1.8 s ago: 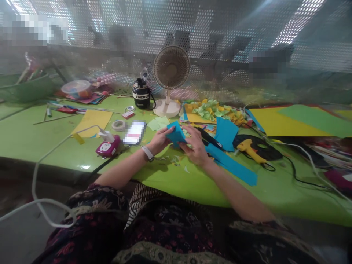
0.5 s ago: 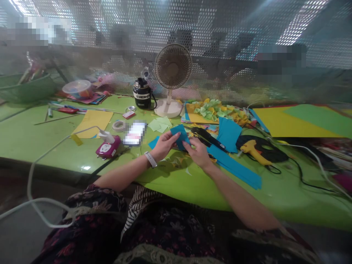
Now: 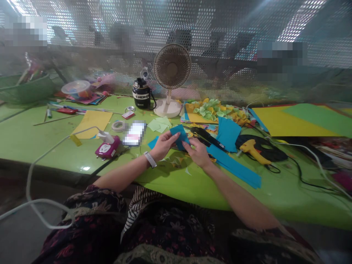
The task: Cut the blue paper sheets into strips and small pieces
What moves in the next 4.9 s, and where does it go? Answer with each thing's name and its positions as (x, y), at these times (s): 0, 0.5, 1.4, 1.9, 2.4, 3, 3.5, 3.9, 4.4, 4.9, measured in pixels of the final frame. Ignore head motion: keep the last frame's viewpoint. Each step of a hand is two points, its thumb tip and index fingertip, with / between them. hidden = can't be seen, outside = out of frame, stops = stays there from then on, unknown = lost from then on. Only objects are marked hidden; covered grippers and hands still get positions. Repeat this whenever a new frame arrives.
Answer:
folded blue paper piece: (180, 137) (183, 143) (186, 149) (185, 151) (190, 148) (187, 139) (186, 131) (186, 132) (184, 134) (187, 133)
left hand: (181, 134)/(182, 134) (185, 138)/(186, 139) (189, 144)/(189, 146) (189, 145)/(188, 149) (192, 162)/(190, 160) (191, 154)/(187, 156) (187, 146)/(186, 150) (186, 146)/(184, 149) (186, 149)/(184, 149) (185, 147)/(179, 149)
right hand: (181, 141)/(181, 145) (188, 136)/(190, 137) (187, 136)/(187, 139) (184, 139)/(184, 140) (191, 134)/(190, 137) (187, 136)/(193, 143) (184, 141)/(193, 147) (185, 148)/(189, 149) (185, 151)/(188, 152) (186, 148)/(191, 150)

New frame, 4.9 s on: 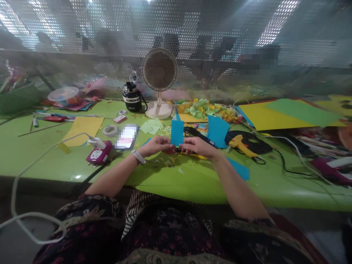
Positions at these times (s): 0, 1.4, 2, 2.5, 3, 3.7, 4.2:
folded blue paper piece: (177, 133) (182, 131) (181, 130) (174, 135) (175, 140) (170, 132) (161, 127)
yellow and black utility knife: (194, 155) (194, 155) (194, 155) hidden hidden (181, 150) (181, 139)
left hand: (176, 146)/(171, 149) (175, 148)/(174, 148) (175, 144)/(173, 149) (178, 143)/(171, 148) (179, 145)/(169, 151) (174, 137)/(170, 140) (164, 126)/(162, 128)
right hand: (177, 147)/(183, 149) (177, 139)/(185, 146) (177, 139)/(184, 146) (172, 149)/(177, 152) (175, 142)/(183, 149) (180, 152)/(179, 145) (184, 148)/(185, 143)

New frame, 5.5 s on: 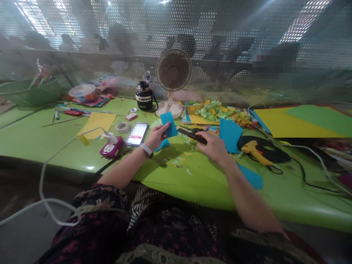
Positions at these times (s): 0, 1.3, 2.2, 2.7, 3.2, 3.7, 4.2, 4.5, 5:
folded blue paper piece: (169, 125) (172, 129) (179, 138) (189, 136) (179, 140) (184, 141) stops
yellow and black utility knife: (193, 136) (191, 144) (194, 147) stops
left hand: (172, 123)/(169, 126) (176, 127)/(174, 129) (183, 136)/(181, 136) (184, 140)/(176, 150) unknown
right hand: (198, 142)/(193, 135) (193, 147)/(187, 140) (188, 144)/(181, 136) (193, 138)/(187, 136) (185, 148)/(180, 148) (186, 141)/(189, 145) stops

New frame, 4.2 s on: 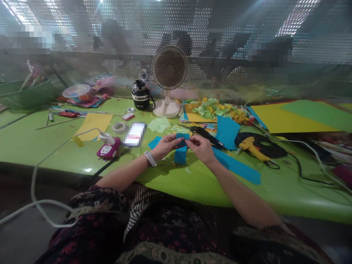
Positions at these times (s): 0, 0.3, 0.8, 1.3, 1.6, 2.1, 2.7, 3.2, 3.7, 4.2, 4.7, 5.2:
folded blue paper piece: (182, 139) (182, 140) (182, 140) (183, 142) (185, 143) (182, 138) (180, 139) (186, 135) (184, 140) (181, 140) (176, 132) (174, 130)
yellow and black utility knife: (192, 146) (192, 146) (192, 146) (192, 146) (192, 146) (192, 146) (192, 146) (192, 146) (191, 145) (190, 144) (190, 143) (199, 130)
left hand: (183, 140)/(184, 139) (183, 139)/(184, 139) (183, 139)/(184, 139) (185, 141)/(186, 142) (188, 148)/(185, 150) (186, 144)/(182, 146) (184, 147)/(182, 149) (180, 136)/(179, 141) (184, 142)/(180, 141) (182, 139)/(179, 141) (178, 130)/(174, 133) (176, 129)/(169, 134)
right hand: (184, 140)/(188, 144) (184, 140)/(189, 144) (184, 140)/(189, 144) (189, 136)/(190, 139) (189, 136)/(191, 140) (182, 140)/(190, 148) (183, 140)/(190, 148) (187, 136)/(192, 145) (182, 147)/(186, 150) (184, 144)/(186, 147) (194, 150)/(193, 146) (204, 137)/(204, 132)

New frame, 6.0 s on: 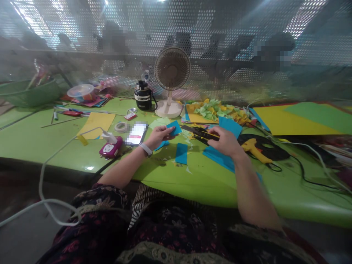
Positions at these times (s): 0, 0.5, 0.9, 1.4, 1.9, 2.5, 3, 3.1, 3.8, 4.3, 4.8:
folded blue paper piece: (174, 128) (175, 132) (176, 132) (176, 132) (177, 133) (161, 142) (161, 142) hidden hidden hidden hidden
folded blue paper piece: (181, 153) (181, 153) (181, 153) (181, 153) (181, 153) (181, 153) (182, 152) (182, 149) (185, 139) stops
yellow and black utility knife: (202, 133) (200, 137) (200, 138) (197, 140) (194, 143) (195, 144) (214, 153) stops
left hand: (175, 128)/(171, 132) (178, 130)/(170, 136) (177, 129)/(169, 136) (177, 130)/(171, 136) (177, 130)/(169, 135) (163, 144)/(154, 141) (169, 134)/(160, 138) (176, 136)/(166, 143) (184, 135)/(184, 139) (186, 140)/(186, 141) (186, 140)/(186, 142)
right hand: (209, 140)/(208, 136) (205, 143)/(203, 138) (204, 144)/(201, 139) (201, 144)/(198, 140) (199, 147)/(195, 143) (197, 148)/(198, 144) (184, 160)/(181, 156) (185, 155)/(181, 153) (184, 140)/(191, 145) stops

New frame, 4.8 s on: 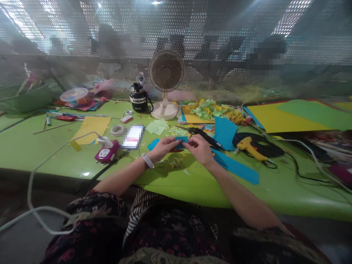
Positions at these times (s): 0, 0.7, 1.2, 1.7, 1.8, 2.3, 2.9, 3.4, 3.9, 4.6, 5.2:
folded blue paper piece: (181, 142) (183, 144) (180, 141) (177, 140) (177, 140) (182, 136) (174, 132) (171, 131) (168, 127) stops
yellow and black utility knife: (211, 153) (211, 153) (211, 153) (211, 153) (211, 153) (200, 148) (192, 143) (190, 141) (199, 131) stops
left hand: (182, 141)/(183, 144) (185, 146)/(184, 148) (185, 149)/(181, 151) (183, 148)/(180, 150) (183, 149)/(180, 151) (177, 136)/(176, 139) (174, 130)/(169, 132) (171, 130)/(168, 132) stops
right hand: (181, 141)/(190, 146) (186, 138)/(189, 142) (180, 142)/(189, 148) (180, 143)/(188, 150) (179, 143)/(187, 150) (185, 138)/(189, 146) (198, 149)/(198, 146) (198, 146)/(197, 140) (209, 136)/(205, 130) stops

